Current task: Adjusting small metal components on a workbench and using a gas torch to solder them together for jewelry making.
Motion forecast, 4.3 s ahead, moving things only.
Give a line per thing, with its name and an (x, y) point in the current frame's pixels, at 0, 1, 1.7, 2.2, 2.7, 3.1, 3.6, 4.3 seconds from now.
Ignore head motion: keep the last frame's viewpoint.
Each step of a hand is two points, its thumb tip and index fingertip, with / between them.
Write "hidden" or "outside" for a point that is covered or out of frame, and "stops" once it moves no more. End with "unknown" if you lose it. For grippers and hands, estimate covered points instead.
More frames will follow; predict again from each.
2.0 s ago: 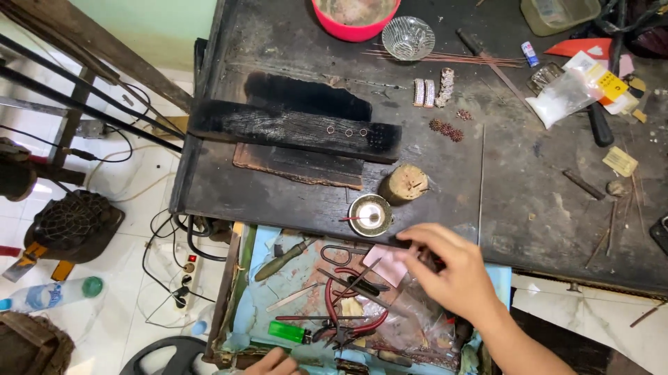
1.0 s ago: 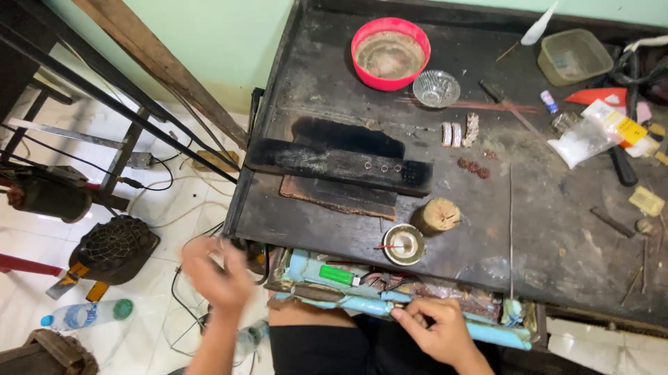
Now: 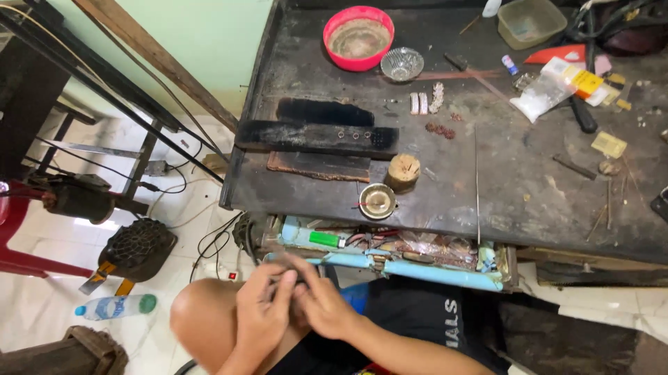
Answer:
green lighter: (327, 240) hidden (349, 182) (335, 185) (326, 227) (325, 231) (324, 237) (324, 237)
gas torch with black hose: (287, 267) (373, 231) (369, 234) (355, 226) (359, 211) (325, 204) (305, 196) (310, 195)
left hand: (290, 277)/(291, 274) (328, 227)/(326, 241) (343, 165)/(355, 183) (329, 164)/(346, 182) (337, 220)/(328, 238) (324, 237)/(329, 226) (307, 233)/(305, 213) (312, 227)/(313, 208)
right hand: (294, 286)/(286, 254) (371, 282)/(385, 244) (364, 281)/(386, 238) (352, 276)/(368, 230) (350, 265)/(370, 220) (322, 265)/(335, 214) (399, 248)/(389, 243) (394, 250)/(385, 240)

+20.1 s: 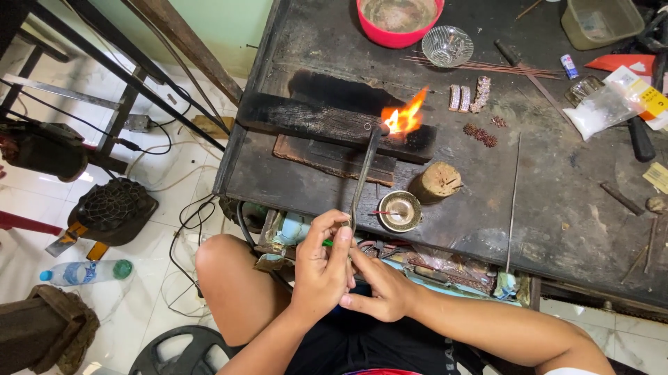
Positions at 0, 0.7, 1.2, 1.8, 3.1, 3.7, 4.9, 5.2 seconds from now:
right hand: (341, 298)/(332, 263) (343, 298)/(335, 267) (344, 299)/(343, 276) (345, 299)/(339, 271) (345, 299)/(337, 268) (345, 298)/(341, 274) (344, 300)/(338, 269) (344, 298)/(338, 269)

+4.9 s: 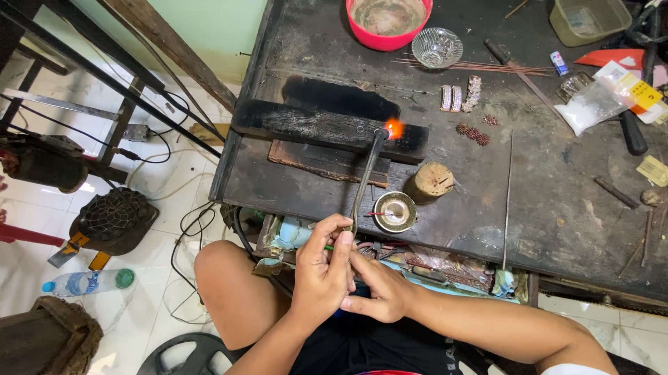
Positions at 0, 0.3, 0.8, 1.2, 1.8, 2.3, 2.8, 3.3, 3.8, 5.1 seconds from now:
blue-lined wooden tool drawer: (395, 265) (395, 265) (395, 265) (395, 265) (395, 265) (395, 269) (392, 265) (388, 272) (383, 305) (389, 294)
gas torch with black hose: (356, 204) (355, 204) (354, 201) (315, 210) (76, 165) (212, 100) (245, 73) stops
left hand: (348, 237)/(353, 225) (347, 236)/(350, 223) (346, 225)/(350, 213) (300, 239)/(304, 224) (86, 175)/(49, 147) (193, 108)/(193, 102) (207, 138)/(210, 144) (210, 145)/(219, 149) (210, 143)/(213, 144) (311, 280)/(309, 286)
right hand: (341, 302)/(335, 271) (340, 300)/(334, 271) (337, 289)/(329, 254) (332, 300)/(319, 264) (346, 289)/(333, 259) (340, 286)/(334, 258) (375, 287)/(381, 264) (368, 302)/(384, 288) (358, 374)/(372, 350) (656, 251)/(637, 233)

